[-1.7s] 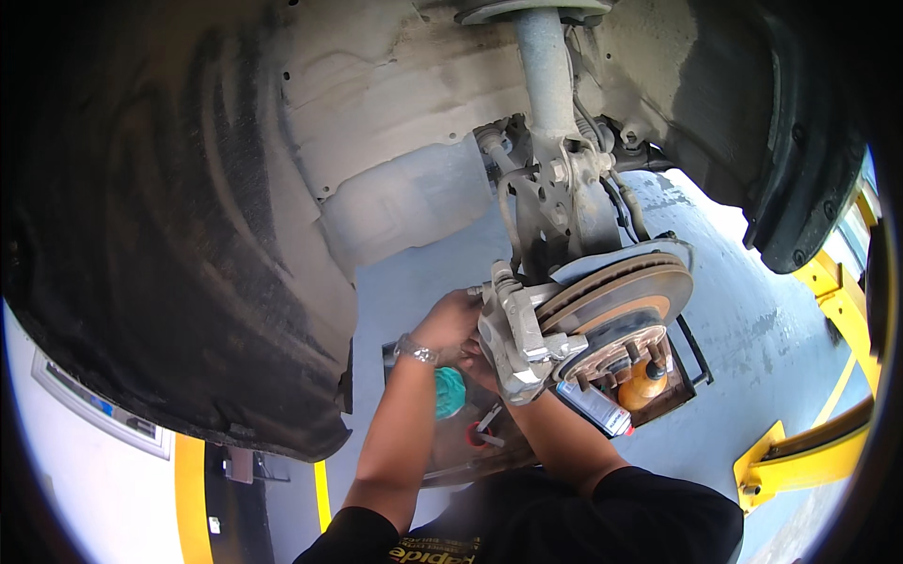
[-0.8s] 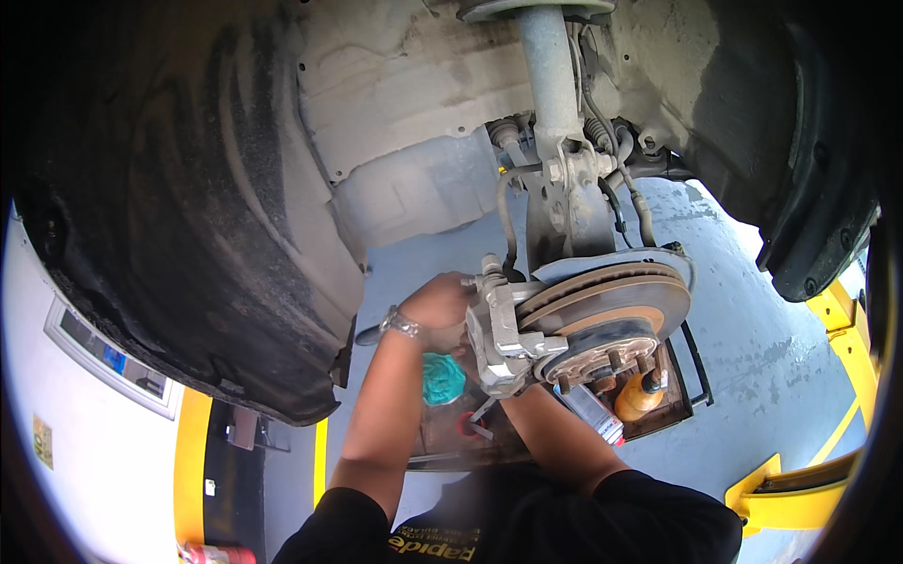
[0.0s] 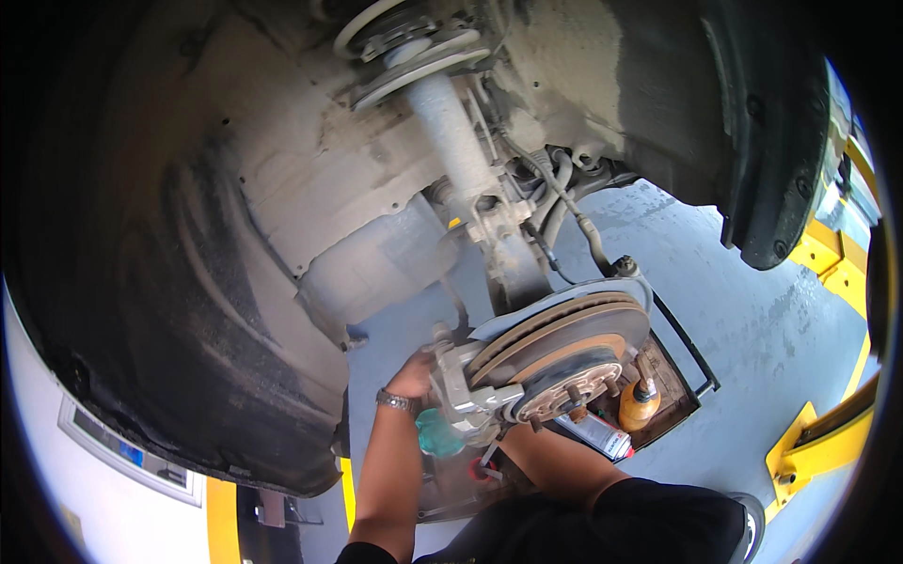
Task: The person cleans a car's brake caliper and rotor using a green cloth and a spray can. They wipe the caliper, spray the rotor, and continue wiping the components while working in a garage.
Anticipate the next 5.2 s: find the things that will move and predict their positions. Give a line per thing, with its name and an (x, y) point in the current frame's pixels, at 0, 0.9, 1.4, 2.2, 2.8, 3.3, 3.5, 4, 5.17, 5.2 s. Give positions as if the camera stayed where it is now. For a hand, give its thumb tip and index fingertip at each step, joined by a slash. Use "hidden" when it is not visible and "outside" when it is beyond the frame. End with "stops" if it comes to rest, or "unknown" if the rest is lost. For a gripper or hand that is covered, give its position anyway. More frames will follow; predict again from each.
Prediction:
ratchet wrench with black handle: hidden (369, 400) hidden hidden (439, 376) (445, 381) (446, 379) (461, 381) stops
left hand: (454, 369)/(462, 353) (445, 364)/(452, 350) (452, 370)/(458, 353) (450, 371)/(455, 354) (434, 392)/(426, 383) (443, 397)/(438, 393) (447, 392)/(435, 391) (470, 391)/(459, 386) (454, 387)/(442, 383) (456, 386)/(443, 381)
right hand: (467, 375)/(443, 376) (443, 398)/(424, 405) (478, 454)/(474, 452) (465, 432)/(460, 434) (452, 339)/(456, 350) (447, 334)/(454, 354) (448, 334)/(454, 353) (451, 337)/(455, 338) (462, 329)/(459, 335) (463, 328)/(460, 337)

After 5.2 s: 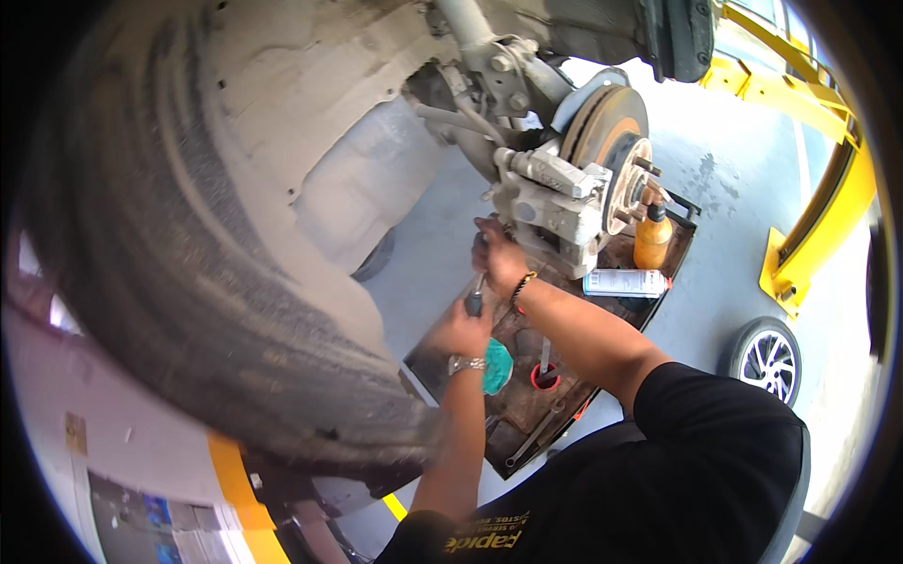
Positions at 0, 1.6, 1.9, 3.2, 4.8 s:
ratchet wrench with black handle: (477, 293) (497, 372) stops
spray can with red nozzle: (625, 283) (625, 283) (612, 292) (723, 324) (815, 263)
left hand: (479, 304)/(464, 305) (595, 346)/(587, 321) (618, 305)/(625, 281) (636, 382)/(619, 357) (656, 345)/(650, 331)
right hand: (475, 221)/(475, 233) (638, 293)/(657, 281) (650, 321)/(656, 294) (674, 337)/(683, 295) (760, 294)/(759, 267)

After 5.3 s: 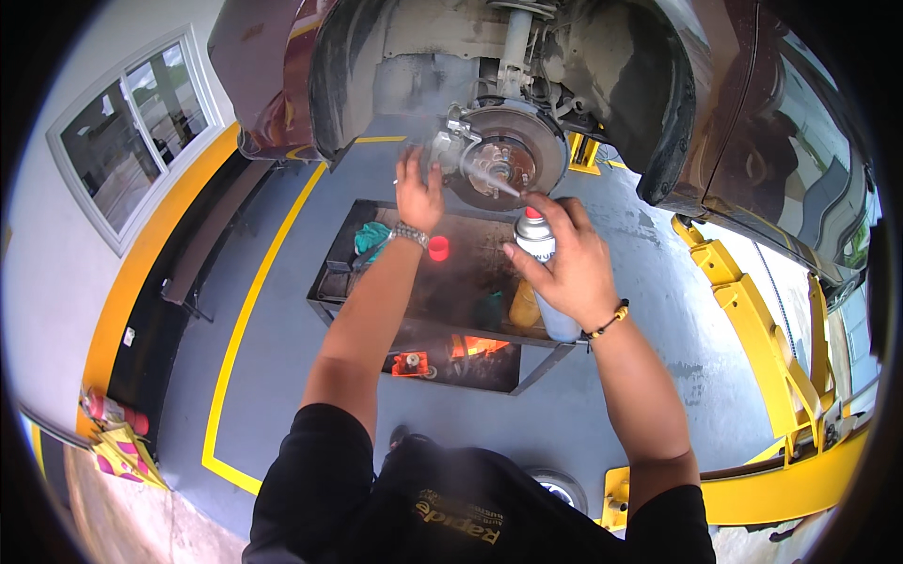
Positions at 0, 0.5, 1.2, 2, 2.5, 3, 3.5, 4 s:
spray can with red nozzle: (546, 271) (464, 243) (430, 286) (415, 214) (435, 243) (465, 317) (467, 310) (495, 328)
green cloth: (372, 241) (372, 241) (384, 202) (445, 148) (466, 134) (405, 228) (441, 168) (429, 185)
left hand: (438, 165)/(424, 146) (434, 264)/(437, 251) (366, 212)/(365, 211) (437, 144)/(448, 138) (473, 148)/(455, 116) (400, 239)/(409, 220) (436, 180)/(443, 155) (427, 186)/(415, 162)
right hand: (516, 247)/(537, 195) (445, 252)/(460, 212) (427, 289)/(451, 252) (397, 230)/(409, 187) (410, 257)/(434, 214) (445, 328)/(466, 292) (448, 326)/(458, 286) (472, 343)/(490, 305)

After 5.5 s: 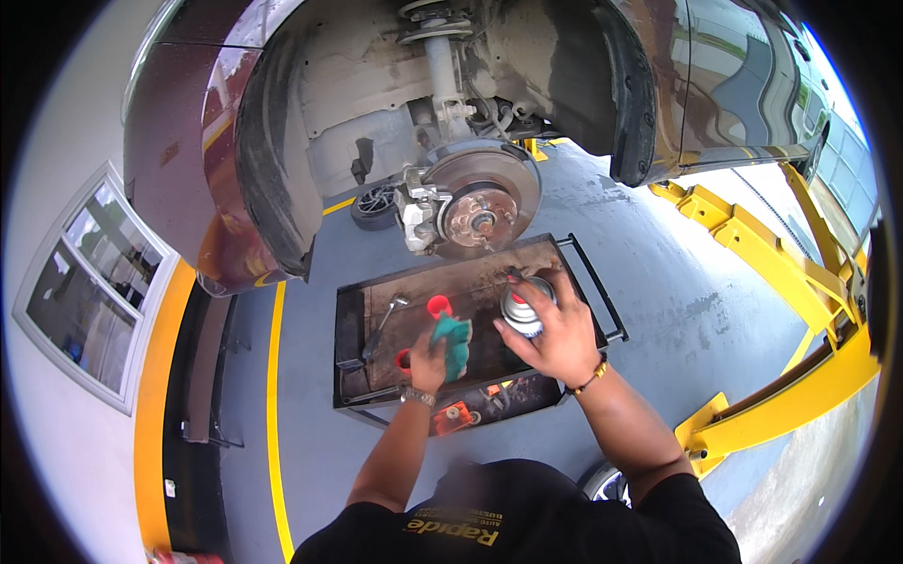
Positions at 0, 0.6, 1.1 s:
spray can with red nozzle: (526, 307) (553, 332) (453, 344)
green cloth: (451, 344) (387, 460) (372, 432)
left hand: (442, 340)/(438, 324) (378, 456)/(384, 451) (366, 409)/(357, 425)
right hand: (504, 324)/(513, 283) (537, 321)/(554, 284) (455, 333)/(483, 306)

